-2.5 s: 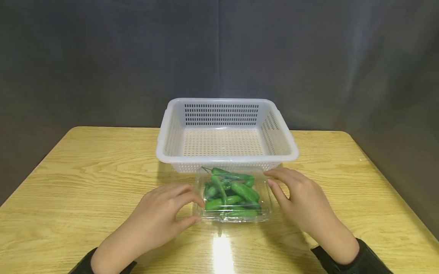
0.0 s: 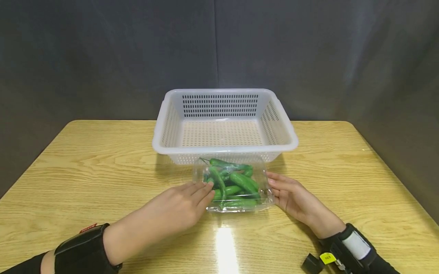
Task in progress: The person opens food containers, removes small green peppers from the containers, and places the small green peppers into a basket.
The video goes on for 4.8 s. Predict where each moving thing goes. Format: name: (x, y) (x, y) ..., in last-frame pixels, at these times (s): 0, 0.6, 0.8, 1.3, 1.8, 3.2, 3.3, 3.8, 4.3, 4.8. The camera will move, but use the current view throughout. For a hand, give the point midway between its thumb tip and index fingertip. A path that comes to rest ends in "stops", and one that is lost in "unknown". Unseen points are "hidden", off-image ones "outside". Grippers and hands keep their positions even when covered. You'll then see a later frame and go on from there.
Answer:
left hand: (208, 193) (210, 192) (210, 193) (209, 189) (223, 190) (254, 191) (257, 192) (263, 190) (272, 195) (267, 194)

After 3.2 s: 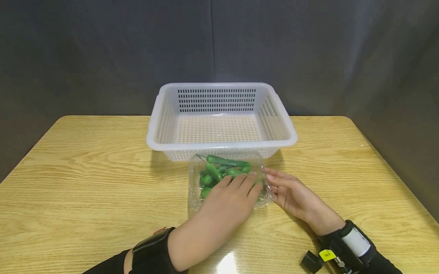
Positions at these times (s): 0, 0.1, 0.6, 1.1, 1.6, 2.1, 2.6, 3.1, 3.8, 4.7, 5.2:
left hand: (252, 189) (255, 190) (261, 188) (270, 193) (265, 191) (262, 180) (263, 183) (263, 186) stops

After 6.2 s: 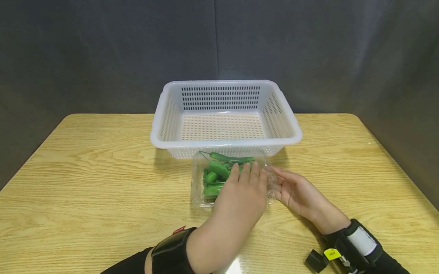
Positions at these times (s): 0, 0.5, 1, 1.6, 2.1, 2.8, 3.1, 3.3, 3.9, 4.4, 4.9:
clear plastic clamshell container: (232, 180) (232, 180) (230, 181) (229, 182) (230, 183) (231, 188) (231, 192) (231, 195) (229, 203) (228, 207) (224, 208)
left hand: (258, 180) (246, 170) (227, 169) (215, 156) (217, 150) (223, 148) (222, 149) (220, 149) (208, 160) (192, 169) (180, 175)
right hand: (269, 168) (268, 170) (262, 175) (264, 176) (246, 196) (247, 214) (249, 215) (251, 216) (266, 225) (268, 219) (268, 204)

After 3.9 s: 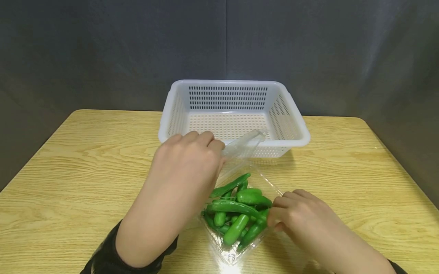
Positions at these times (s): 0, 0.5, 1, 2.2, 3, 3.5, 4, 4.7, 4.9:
clear plastic clamshell container: (236, 203) (234, 208) (229, 209) (224, 207) (224, 197) (224, 194) stops
left hand: (216, 160) (199, 168) (186, 173) (144, 201) (151, 199) (150, 199) (156, 196) (169, 197) (186, 206)
right hand: (272, 227) (274, 220) (274, 205) (274, 188) (269, 179) (270, 180) (271, 178) (277, 176) (278, 175)

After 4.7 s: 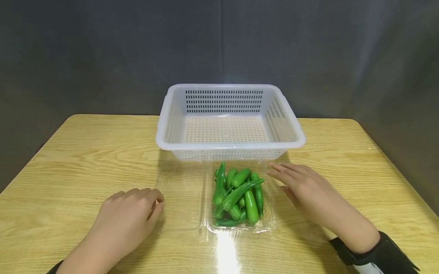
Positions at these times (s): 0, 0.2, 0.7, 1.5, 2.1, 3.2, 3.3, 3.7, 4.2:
pair of small green peppers: (228, 191) (228, 191) (228, 191) (228, 191) (224, 194) (221, 198) (221, 198) (220, 194) (221, 189)
left hand: (167, 201) (184, 208) (202, 212) (210, 204) stops
right hand: (274, 178) (274, 176) (264, 174) (230, 186) (223, 200) (217, 203) (216, 203) (213, 201) (215, 199)

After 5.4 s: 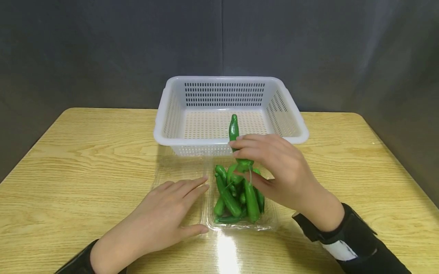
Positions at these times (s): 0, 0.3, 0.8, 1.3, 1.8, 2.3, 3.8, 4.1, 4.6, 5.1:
pair of small green peppers: (239, 146) (248, 136) (266, 125) (274, 123) (281, 124) (282, 123) (246, 134) stops
right hand: (235, 162) (247, 146) (260, 133) (267, 130) (275, 125) (277, 126) (259, 138) (253, 146) (241, 164) (236, 173)

